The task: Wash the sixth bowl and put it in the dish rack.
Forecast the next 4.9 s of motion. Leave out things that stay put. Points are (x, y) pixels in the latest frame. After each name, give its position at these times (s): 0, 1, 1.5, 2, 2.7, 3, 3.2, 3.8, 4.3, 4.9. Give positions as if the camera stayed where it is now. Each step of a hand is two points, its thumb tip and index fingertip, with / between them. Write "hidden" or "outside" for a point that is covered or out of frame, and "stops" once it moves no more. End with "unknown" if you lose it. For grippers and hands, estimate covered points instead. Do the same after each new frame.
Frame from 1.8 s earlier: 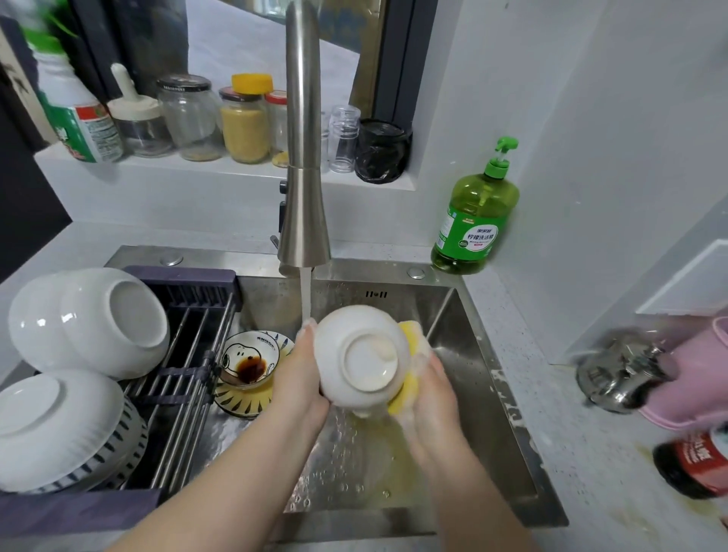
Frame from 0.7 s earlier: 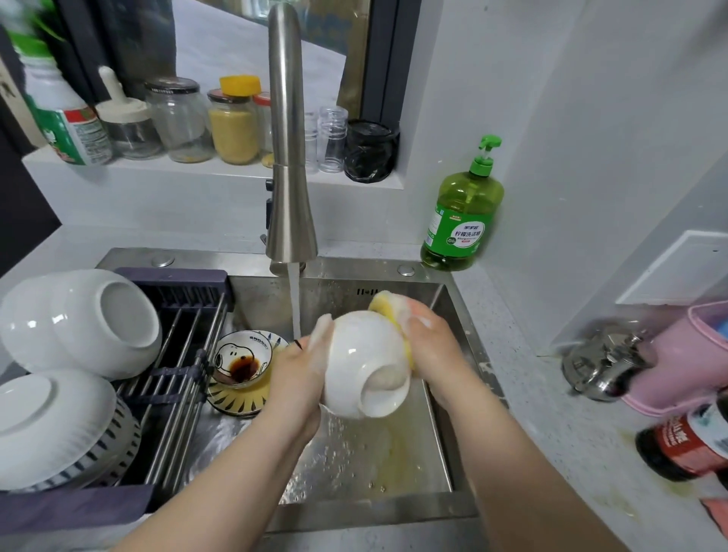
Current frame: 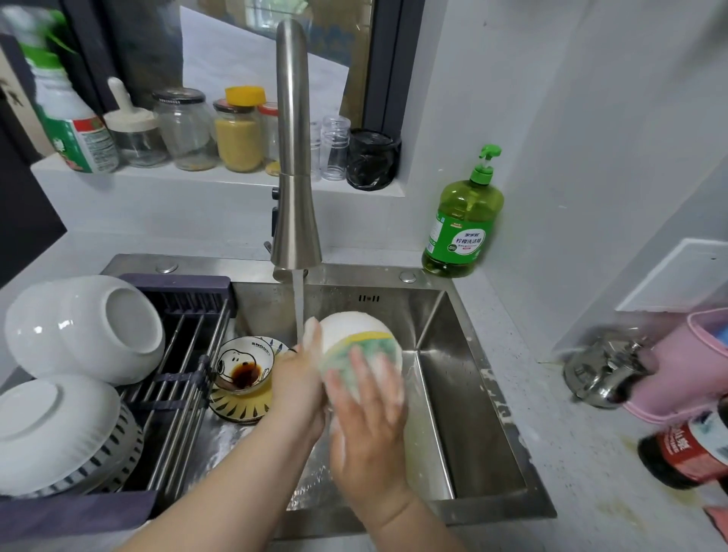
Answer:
white Snoopy bowl: (355, 347) (374, 371) (363, 350) (379, 361) (351, 369) (367, 377) (389, 376) (365, 389) (353, 393) (364, 393)
yellow and green sponge: (361, 359) (417, 380) (406, 350) (426, 360) (394, 366) (423, 362) (438, 367) (352, 386) (339, 385) (460, 369)
left hand: (313, 316)/(327, 335) (342, 347)/(368, 351) (336, 337)/(352, 331) (367, 332)/(372, 340) (371, 402)/(354, 417) (397, 412)/(376, 433) (390, 410)/(372, 359) (351, 394)/(365, 402) (338, 394)/(354, 407) (341, 374)/(354, 383)
right hand: (346, 393)/(331, 355) (418, 352)/(404, 345) (400, 366)/(402, 315) (425, 333)/(409, 321) (374, 367)/(385, 330) (404, 377)/(409, 343) (418, 375)/(421, 342) (350, 396)/(345, 374) (335, 407)/(330, 379) (469, 352)/(465, 344)

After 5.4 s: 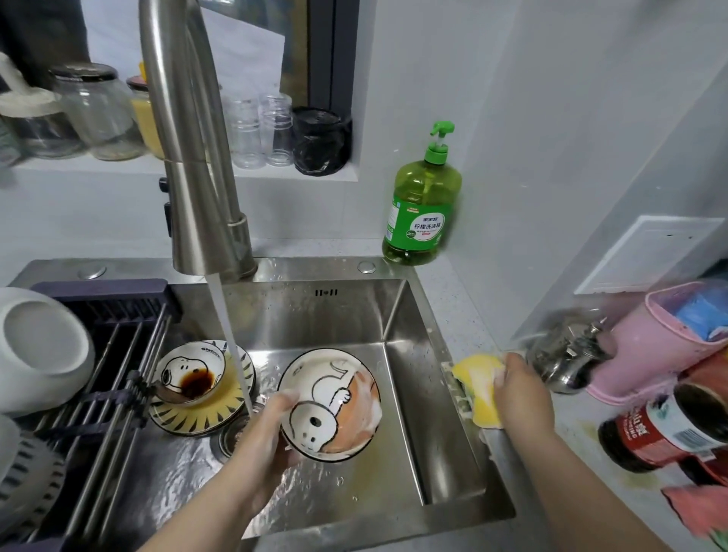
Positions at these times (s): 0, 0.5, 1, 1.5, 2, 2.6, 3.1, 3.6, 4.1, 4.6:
white Snoopy bowl: (329, 404) (299, 413) (243, 381) (231, 381) (225, 387) (214, 394) (211, 398) (214, 395) (210, 396) (203, 396)
left hand: (300, 386)/(320, 392) (265, 397)/(291, 393) (235, 399)/(260, 399) (211, 395)/(227, 407) (217, 403)/(208, 422) (193, 404)/(218, 402) (204, 417)/(201, 442) (196, 411)/(226, 418) (187, 406)/(201, 415) (184, 407)/(203, 417)
right hand: (505, 374)/(507, 362) (334, 376)/(343, 378) (265, 388)/(275, 373) (191, 416)/(197, 420) (200, 434)/(204, 420) (216, 500)/(227, 470) (186, 433)/(191, 417) (191, 434)/(195, 420) (193, 437)/(200, 421) (192, 434)/(202, 428)

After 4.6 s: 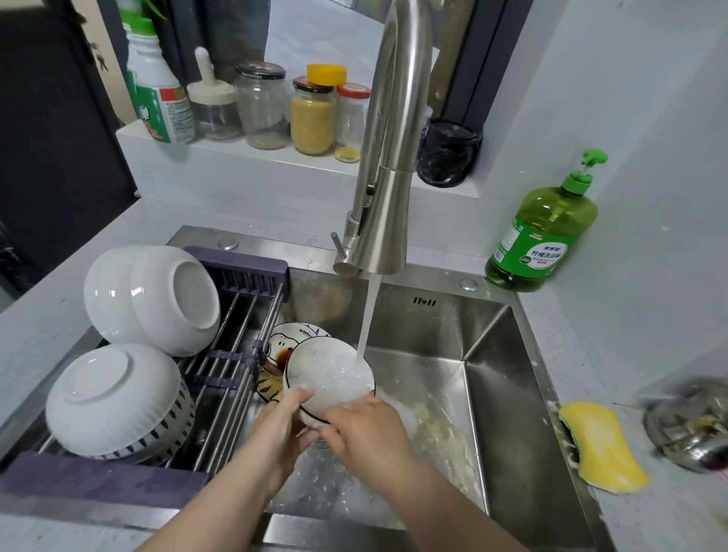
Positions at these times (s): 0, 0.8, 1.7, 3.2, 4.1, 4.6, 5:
white Snoopy bowl: (329, 380) (345, 409) (379, 393) (341, 373) (376, 364) (369, 375) (363, 374)
left hand: (311, 386)/(326, 399) (339, 389)/(332, 385) (373, 336)/(388, 345) (313, 335)/(321, 342) (386, 348)/(360, 327) (356, 349)/(356, 333) (336, 335)/(341, 332)
right hand: (321, 413)/(323, 409) (340, 415)/(334, 412) (389, 385)/(375, 378) (343, 312)/(333, 322) (404, 330)/(391, 352) (398, 342)/(385, 365) (391, 335)/(381, 359)

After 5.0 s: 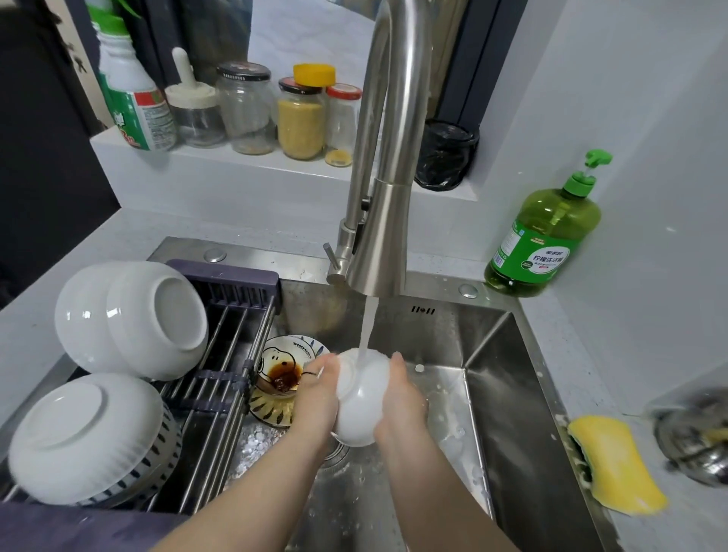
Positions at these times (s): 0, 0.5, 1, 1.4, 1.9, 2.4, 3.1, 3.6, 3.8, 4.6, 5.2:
white Snoopy bowl: (362, 396) (355, 381) (348, 414) (349, 408) (346, 394) (351, 391) (323, 417) (310, 403) (299, 394) (201, 393) (59, 406)
left hand: (332, 354)/(337, 350) (332, 364)/(346, 364) (326, 354)/(329, 363) (326, 340)/(330, 367) (337, 344)/(354, 378) (335, 390)/(341, 389) (302, 419)/(310, 413) (294, 413)/(298, 374) (261, 379)/(284, 367) (196, 371)/(151, 339) (22, 378)/(19, 366)
right hand: (391, 352)/(381, 379) (381, 359)/(358, 365) (366, 376)/(358, 386) (378, 377)/(373, 386) (372, 342)/(374, 385) (341, 435)/(330, 385) (333, 461)/(300, 425) (300, 499)/(304, 479) (291, 420)/(281, 426) (190, 409)/(233, 351) (33, 392)/(96, 358)

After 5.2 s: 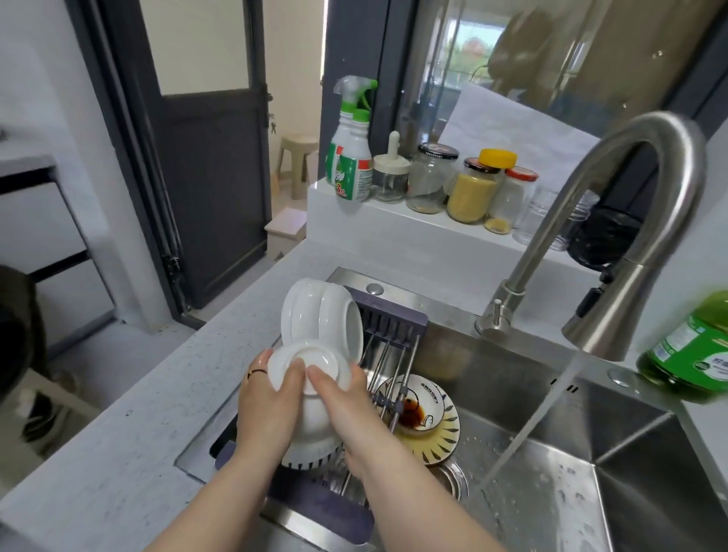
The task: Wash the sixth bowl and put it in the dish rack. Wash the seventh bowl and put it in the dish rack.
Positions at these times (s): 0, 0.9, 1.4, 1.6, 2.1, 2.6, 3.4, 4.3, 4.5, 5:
white Snoopy bowl: (308, 381) (314, 398) stops
white Snoopy bowl: (417, 405) (417, 405) (417, 405) (417, 405) (418, 401) (514, 423) (638, 548) (630, 526) (656, 531) outside
yellow and green sponge: outside outside outside outside outside outside outside outside outside (682, 539)
left hand: (299, 353)/(290, 344) (408, 402)/(417, 383) (422, 421)/(413, 382) (413, 425)/(412, 383) (400, 417)/(409, 376) (410, 422)/(406, 378) outside/(585, 475) (594, 522)/(605, 528) (616, 524)/(622, 523) outside
right hand: (304, 366)/(327, 352) (460, 463)/(448, 466) (508, 449)/(501, 448) (473, 422)/(462, 404) (440, 416)/(431, 411) (508, 454)/(512, 458) (642, 513)/(619, 503) outside outside outside/(652, 546)

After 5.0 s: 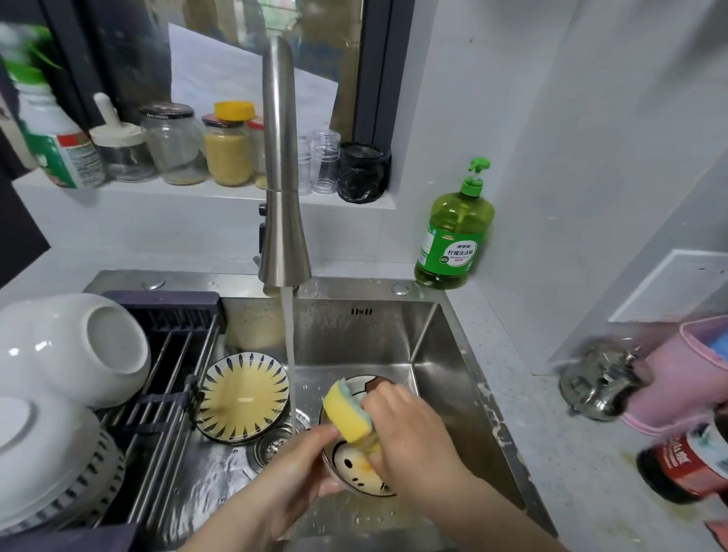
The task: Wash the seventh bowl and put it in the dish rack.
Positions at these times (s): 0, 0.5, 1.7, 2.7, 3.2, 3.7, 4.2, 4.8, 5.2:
white Snoopy bowl: (366, 438) (349, 440) (331, 433) (319, 438) (310, 436) (323, 436) (337, 445) (328, 455) (334, 427)
yellow and green sponge: (350, 413) (342, 406) (351, 449) (342, 459) (378, 403) (366, 428) (430, 422) (326, 400) (368, 363)
left hand: (349, 435)/(374, 439) (344, 440)/(347, 447) (324, 417)/(321, 430) (308, 440)/(318, 435) (303, 432)/(303, 420) (361, 494)/(306, 395) (322, 360)/(342, 370) (309, 399)/(317, 411) (300, 381)/(303, 403)
right hand: (367, 494)/(359, 425) (344, 418)/(335, 394) (346, 440)/(337, 429) (324, 455)/(321, 441) (354, 381)/(347, 372) (315, 403)/(328, 400) (391, 450)/(346, 412) (286, 409)/(324, 346) (338, 358)/(352, 342)

